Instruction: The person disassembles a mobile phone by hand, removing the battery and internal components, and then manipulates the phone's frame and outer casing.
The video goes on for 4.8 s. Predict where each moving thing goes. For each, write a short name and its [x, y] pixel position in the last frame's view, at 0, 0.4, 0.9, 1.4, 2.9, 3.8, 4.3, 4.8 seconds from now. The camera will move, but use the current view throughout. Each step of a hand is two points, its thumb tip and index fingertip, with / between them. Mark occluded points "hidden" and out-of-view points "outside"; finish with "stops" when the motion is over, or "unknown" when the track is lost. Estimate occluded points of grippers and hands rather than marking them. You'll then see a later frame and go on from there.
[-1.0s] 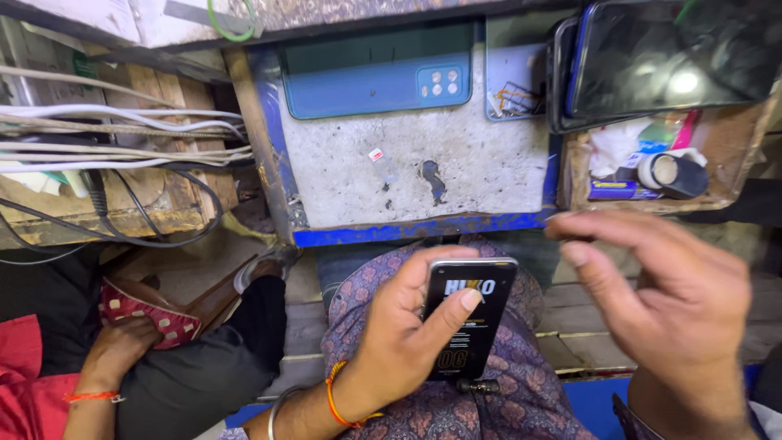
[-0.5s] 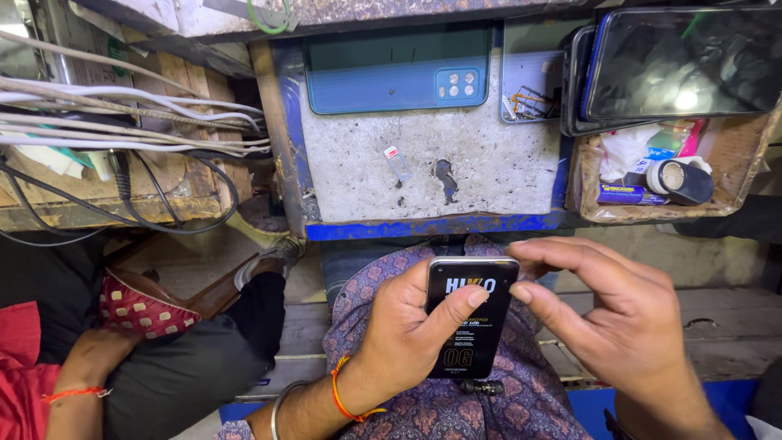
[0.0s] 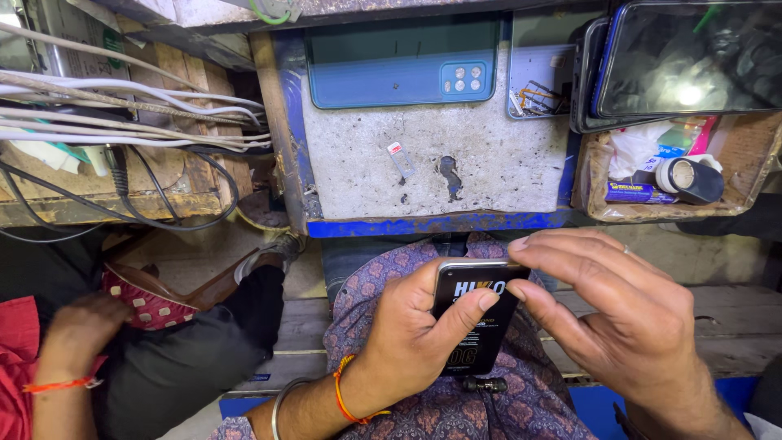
black phone with printed screen protector: [474, 318] [473, 319] [338, 268] [407, 297] [454, 304] [461, 306] stops
left hand: [488, 298]/[489, 283] [490, 301]/[486, 284] [329, 237]/[341, 211] [406, 255]/[418, 237] [463, 276]/[470, 263] [473, 285]/[474, 272] stops
right hand: [516, 284]/[529, 245] [512, 282]/[519, 256] [596, 197]/[611, 170] [580, 137]/[580, 120] [509, 253]/[512, 237] [506, 259]/[510, 243] [499, 258]/[506, 242] [509, 256]/[514, 244]

